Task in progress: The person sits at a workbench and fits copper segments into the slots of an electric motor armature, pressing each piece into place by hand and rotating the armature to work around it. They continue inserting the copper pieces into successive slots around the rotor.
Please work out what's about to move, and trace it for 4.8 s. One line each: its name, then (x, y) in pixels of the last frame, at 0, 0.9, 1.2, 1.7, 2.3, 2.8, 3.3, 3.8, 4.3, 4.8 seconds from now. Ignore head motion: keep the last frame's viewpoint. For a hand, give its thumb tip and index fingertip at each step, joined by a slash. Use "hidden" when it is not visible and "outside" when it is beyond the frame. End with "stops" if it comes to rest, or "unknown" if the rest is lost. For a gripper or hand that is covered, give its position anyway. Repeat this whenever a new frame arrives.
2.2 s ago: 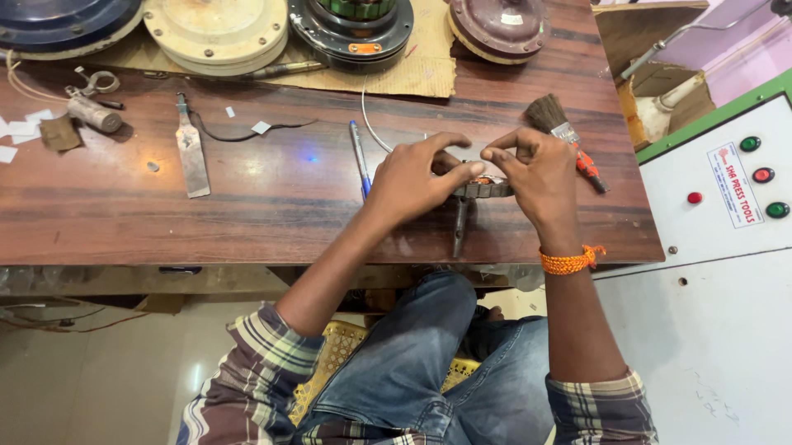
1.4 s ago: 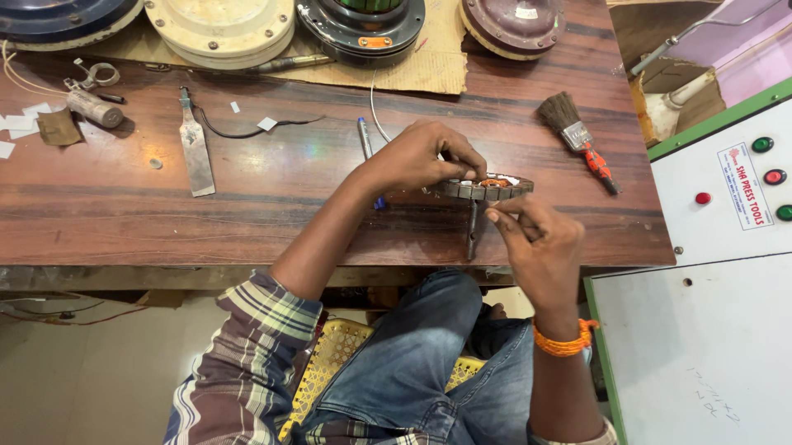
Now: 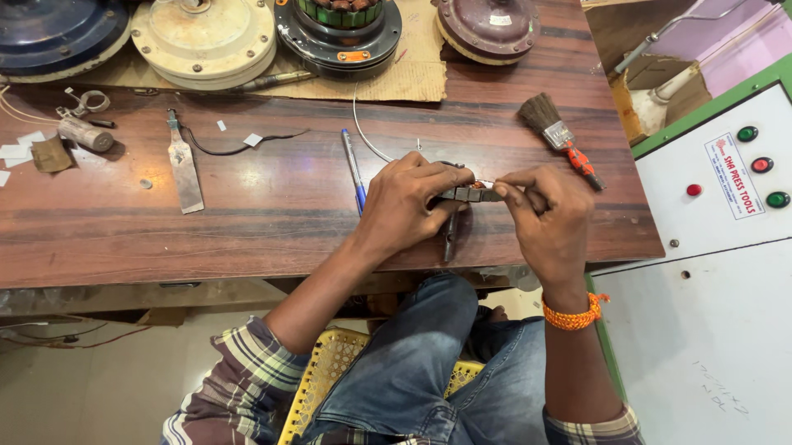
left hand: (458, 208)/(471, 175) (451, 182)/(463, 175) (451, 181)/(464, 171) (451, 178)/(464, 167) (457, 214)/(476, 171) (455, 210)/(468, 172) (458, 208)/(464, 176) (464, 216)/(465, 175) (467, 179)/(475, 169) (453, 181)/(463, 171)
right hand: (498, 184)/(507, 182) (470, 194)/(480, 184) (461, 210)/(467, 205) (457, 214)/(463, 209) (470, 235)/(472, 232) (490, 201)/(495, 195) (490, 194)/(495, 184) (487, 156)/(495, 151) (480, 164)/(490, 158) (462, 207)/(471, 198)

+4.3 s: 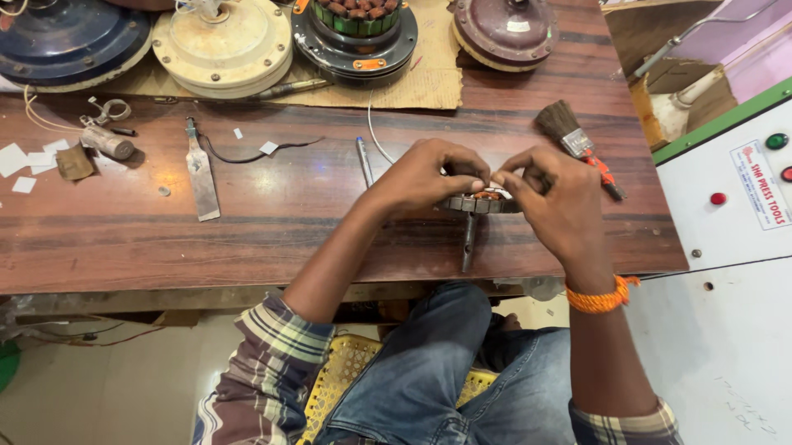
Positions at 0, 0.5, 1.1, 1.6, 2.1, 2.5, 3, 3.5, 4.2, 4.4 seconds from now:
left hand: (485, 189)/(492, 179) (470, 191)/(480, 181) (480, 222)/(495, 180) (473, 222)/(483, 185) (494, 183)/(476, 181) (474, 190)/(482, 186) (467, 193)/(476, 182) (477, 219)/(485, 187) stops
right hand: (498, 174)/(509, 167) (479, 218)/(489, 209) (484, 250)/(490, 247) (513, 210)/(522, 205) (499, 173)/(509, 167) (488, 185)/(497, 179) (469, 231)/(480, 230) (522, 242)/(527, 237) (514, 186)/(519, 180) (520, 192)/(524, 184)

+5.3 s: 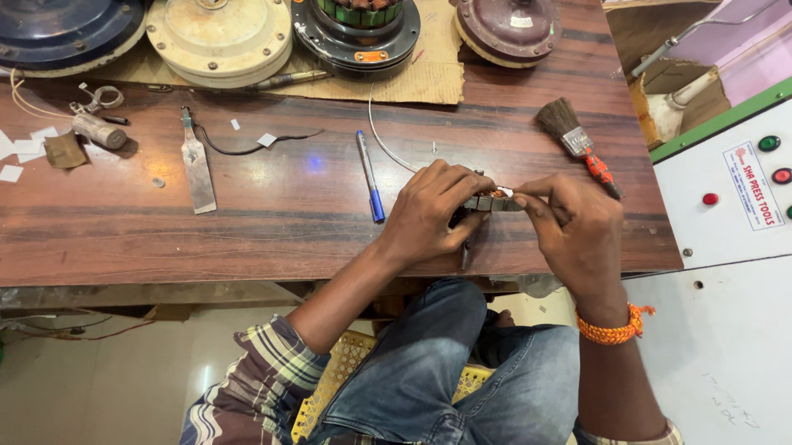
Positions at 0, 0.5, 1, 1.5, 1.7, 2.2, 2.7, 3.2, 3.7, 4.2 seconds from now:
left hand: (479, 219)/(488, 184) (481, 219)/(486, 180) (500, 180)/(491, 159) (494, 177)/(490, 166) (485, 181)/(486, 173) (472, 189)/(481, 181) (477, 220)/(492, 187) (474, 218)/(488, 183) (475, 217)/(491, 182) (502, 216)/(491, 175)
right hand: (519, 194)/(526, 190) (502, 159)/(507, 151) (498, 160)/(504, 151) (503, 157)/(517, 154) (495, 163)/(508, 158) (472, 215)/(487, 207) (496, 248)/(501, 242) (512, 205)/(521, 197) (517, 204)/(522, 199) (502, 162)/(510, 160)

